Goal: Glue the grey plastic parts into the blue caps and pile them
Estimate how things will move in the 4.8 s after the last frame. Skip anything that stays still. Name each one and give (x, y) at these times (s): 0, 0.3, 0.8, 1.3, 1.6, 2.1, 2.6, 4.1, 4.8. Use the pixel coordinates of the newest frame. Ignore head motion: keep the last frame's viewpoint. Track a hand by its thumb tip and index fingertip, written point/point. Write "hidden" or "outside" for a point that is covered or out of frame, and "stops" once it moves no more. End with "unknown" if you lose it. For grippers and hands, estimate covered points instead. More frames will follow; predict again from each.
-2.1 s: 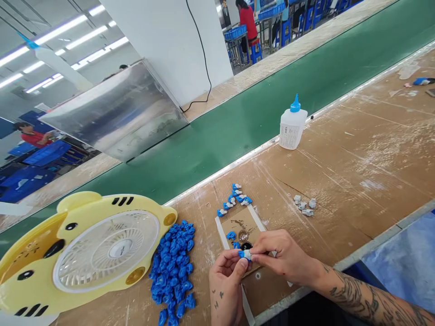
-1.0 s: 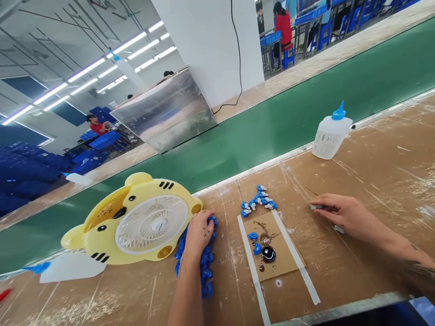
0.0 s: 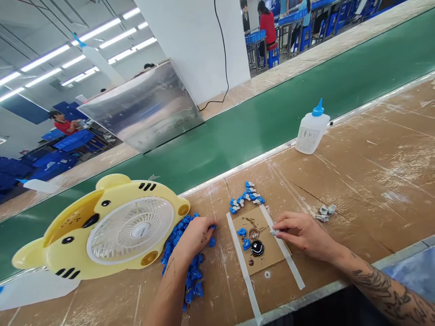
blue plastic cap: (213, 227) (244, 250) (253, 252) (251, 250) (253, 247) (221, 216) (227, 210) stops
grey plastic part: (274, 232) (271, 232) (271, 238) (265, 240) (259, 248) (227, 215) stops
blue plastic cap: (212, 242) (212, 242) (212, 242) (212, 242) (212, 242) (211, 241) (211, 240) (245, 259) (255, 249)
grey plastic part: hidden hidden hidden hidden hidden hidden (311, 217) (270, 243) (270, 242)
left hand: (209, 229)/(217, 233) (240, 250)/(247, 245) (254, 254)/(258, 248) (252, 251)/(247, 244) (257, 249)/(251, 243) (227, 218)/(228, 215) (208, 239)/(215, 232) (243, 261)/(239, 251) (251, 251)/(257, 244)
right hand: (272, 230)/(270, 234) (271, 230)/(266, 232) (270, 235)/(266, 238) (267, 240)/(263, 245) (262, 248)/(258, 253) (293, 222)/(285, 219) (310, 217)/(305, 223) (271, 245)/(270, 246) (271, 244)/(271, 246)

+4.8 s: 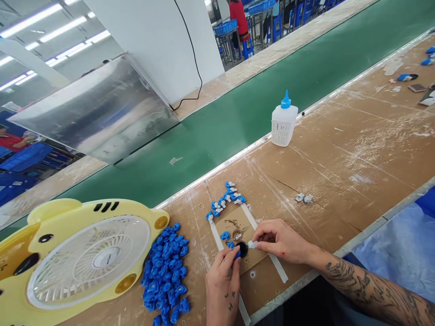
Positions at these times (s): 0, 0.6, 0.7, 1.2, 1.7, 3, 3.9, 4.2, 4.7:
blue plastic cap: (238, 254) (235, 255) (235, 257) (225, 236) hidden hidden hidden hidden hidden
grey plastic part: (251, 244) (240, 248) (241, 253) (234, 233) hidden hidden hidden hidden hidden
blue plastic cap: hidden hidden hidden hidden hidden (238, 253) (236, 257) (234, 249) (212, 219)
grey plastic part: hidden hidden hidden hidden (296, 198) (255, 240) (241, 257) (239, 249) (217, 218)
left hand: (235, 256)/(241, 247) (237, 255)/(232, 249) (239, 256)/(234, 249) (227, 235)/(227, 228) (196, 225)/(203, 219) (236, 258)/(240, 251) (239, 260)/(237, 253) (238, 252)/(236, 245) (212, 221)/(215, 217)
right hand: (252, 247)/(252, 248) (242, 252)/(239, 257) (243, 253)/(238, 260) (256, 238)/(248, 237) (296, 199)/(291, 199) (257, 237)/(254, 243) (238, 254)/(239, 261) (238, 248)/(236, 254) (295, 198)/(293, 195)

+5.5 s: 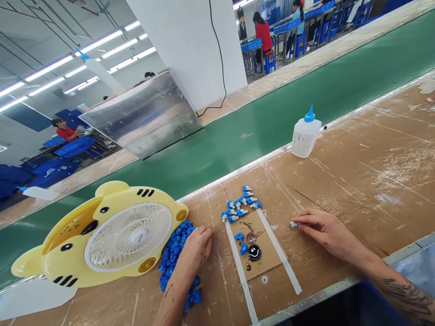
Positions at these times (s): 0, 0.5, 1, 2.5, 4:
blue plastic cap: hidden hidden (224, 258) (250, 255) (249, 255)
grey plastic part: (294, 224) (279, 234) (272, 239) (264, 249) (250, 258)
left hand: (204, 237)/(212, 241) (202, 236)/(211, 232) (233, 258)/(231, 252) (253, 258)/(249, 250) (255, 261)/(249, 251)
right hand: (293, 224)/(288, 226) (281, 234)/(278, 238) (273, 239)/(270, 243) (264, 250)/(261, 255) (257, 260)/(251, 263)

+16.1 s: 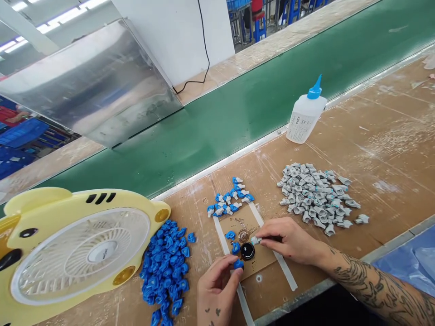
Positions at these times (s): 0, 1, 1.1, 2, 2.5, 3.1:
blue plastic cap: (238, 264) (242, 255) (242, 254) (219, 240) (210, 221) hidden
grey plastic part: (256, 240) (250, 249) (247, 251) (227, 239) hidden hidden
left hand: (239, 266)/(237, 259) (243, 258)/(235, 250) (244, 257)/(235, 250) (227, 243)/(219, 238) (207, 226)/(206, 220) (194, 240)/(203, 240)
right hand: (258, 240)/(251, 241) (252, 253)/(245, 254) (251, 252)/(243, 255) (263, 235)/(256, 234) (281, 200)/(278, 208) (264, 236)/(260, 241)

